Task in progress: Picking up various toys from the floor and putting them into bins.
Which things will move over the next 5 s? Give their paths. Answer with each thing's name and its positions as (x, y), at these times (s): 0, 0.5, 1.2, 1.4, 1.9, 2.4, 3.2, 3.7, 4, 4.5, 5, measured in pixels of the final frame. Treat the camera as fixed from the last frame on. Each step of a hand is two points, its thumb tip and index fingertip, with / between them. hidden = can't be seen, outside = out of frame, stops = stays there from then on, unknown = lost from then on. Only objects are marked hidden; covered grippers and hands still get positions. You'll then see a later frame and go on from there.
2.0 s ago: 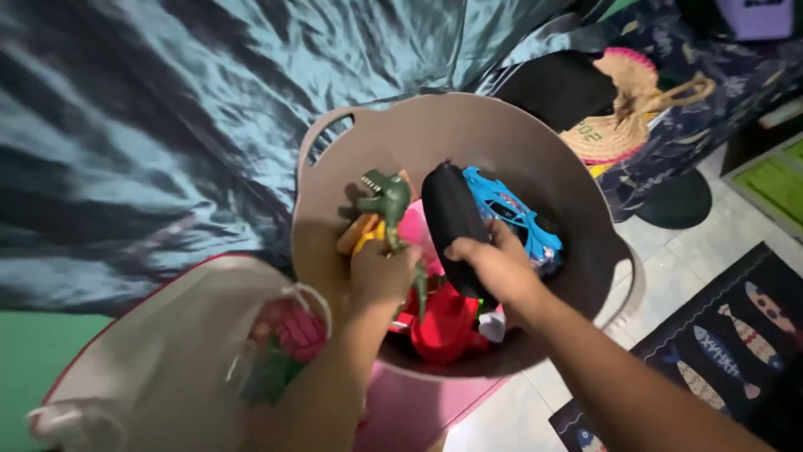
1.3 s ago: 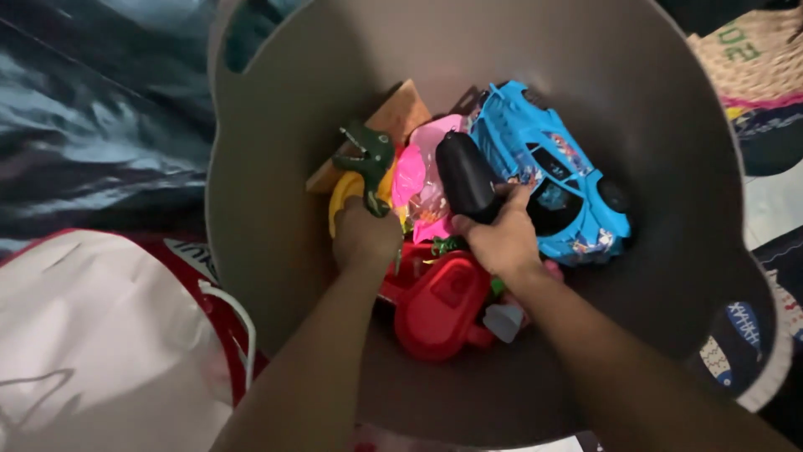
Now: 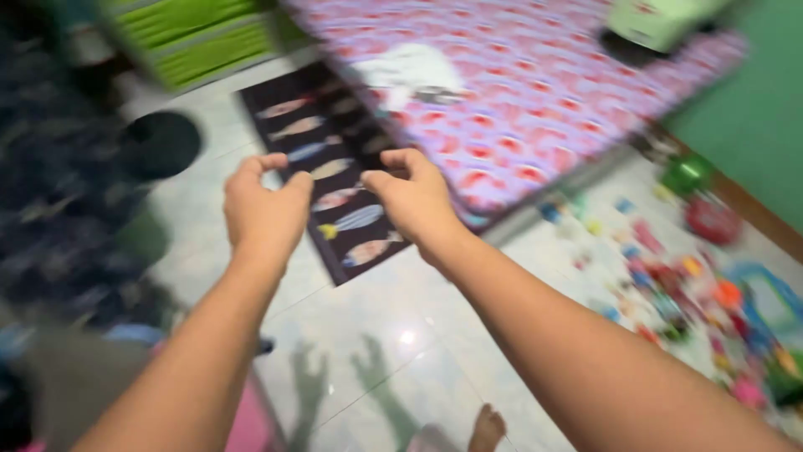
blue ball and peach egg: hidden hidden (655, 264) (655, 264) (655, 264) (655, 264) (628, 271) (630, 268) (633, 259) (735, 227) outside
pink ball and peach egg: hidden hidden (661, 282) (661, 282) (661, 282) (661, 282) (628, 288) (627, 285) (635, 282) (747, 251) outside
left hand: (301, 179)/(278, 167) (623, 220)/(602, 203) (699, 283)/(681, 272) (707, 285)/(689, 276) (679, 280)/(665, 270) (641, 279)/(632, 271) (629, 285)/(626, 269) (630, 279)/(630, 268) (634, 270)/(631, 259) (746, 241)/(732, 228) outside
right hand: (367, 175)/(381, 157) (704, 249)/(704, 247) (751, 318)/(745, 325) (737, 321)/(732, 328) (693, 314)/(694, 318) (650, 289)/(652, 292) (618, 289)/(632, 284) (611, 281)/(627, 284) (624, 284)/(638, 278) (732, 252)/(751, 246) outside

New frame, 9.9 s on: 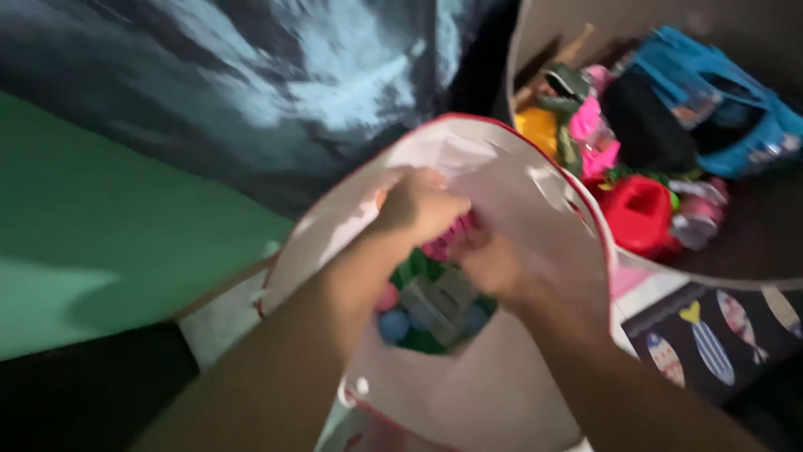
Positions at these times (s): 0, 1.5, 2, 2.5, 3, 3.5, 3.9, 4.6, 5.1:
left hand: (462, 203)/(439, 179) outside unknown
right hand: (455, 251)/(454, 249) outside unknown

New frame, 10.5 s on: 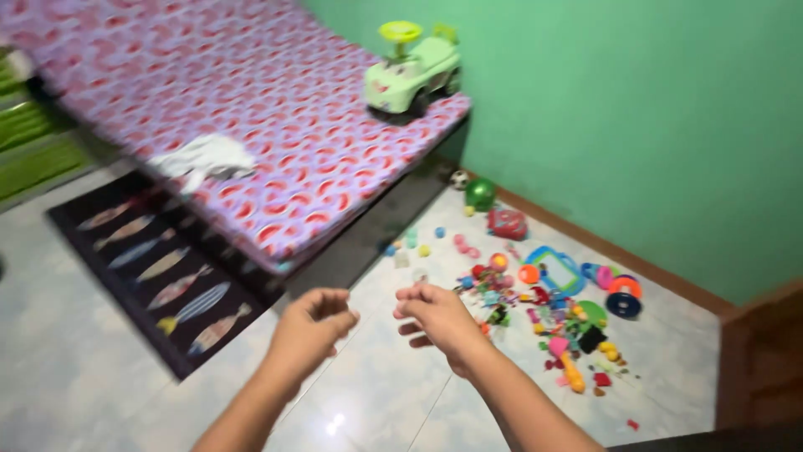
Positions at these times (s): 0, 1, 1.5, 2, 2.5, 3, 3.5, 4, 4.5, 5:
large green ball: (479, 193) (479, 193) (479, 193) (479, 193) (479, 193) (479, 193) (479, 193) (479, 193) (479, 193) (463, 187)
left hand: (355, 315)/(348, 301) (475, 134)/(472, 134) (485, 90)/(481, 94) (482, 74)/(478, 78) (467, 64)/(467, 68) (475, 64)/(475, 69) (476, 97)/(474, 101) (474, 136)/(472, 139) (468, 155)/(461, 156) (470, 152)/(455, 153)
right hand: (401, 306)/(395, 299) (510, 146)/(511, 145) (531, 111)/(529, 113) (516, 88)/(514, 91) (494, 69)/(494, 73) (490, 66)/(489, 73) (496, 98)/(494, 102) (492, 128)/(491, 134) (486, 150)/(484, 155) (484, 156)/(490, 169)

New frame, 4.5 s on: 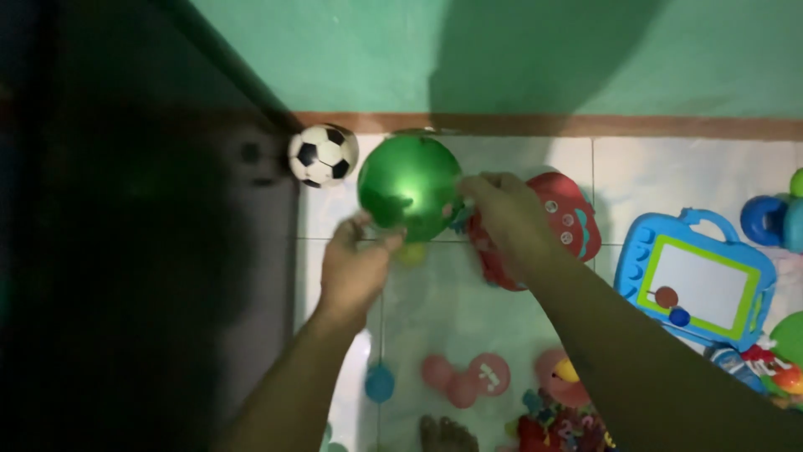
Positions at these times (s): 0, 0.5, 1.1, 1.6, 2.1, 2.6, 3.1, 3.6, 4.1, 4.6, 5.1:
large green ball: (409, 187) (418, 195) (460, 185) hidden hidden hidden hidden hidden hidden hidden hidden
left hand: (401, 232)/(375, 218) (399, 179)/(348, 179) (456, 177)/(393, 178) unknown
right hand: (467, 182)/(462, 187) (456, 168)/(488, 168) (547, 130)/(552, 147) unknown

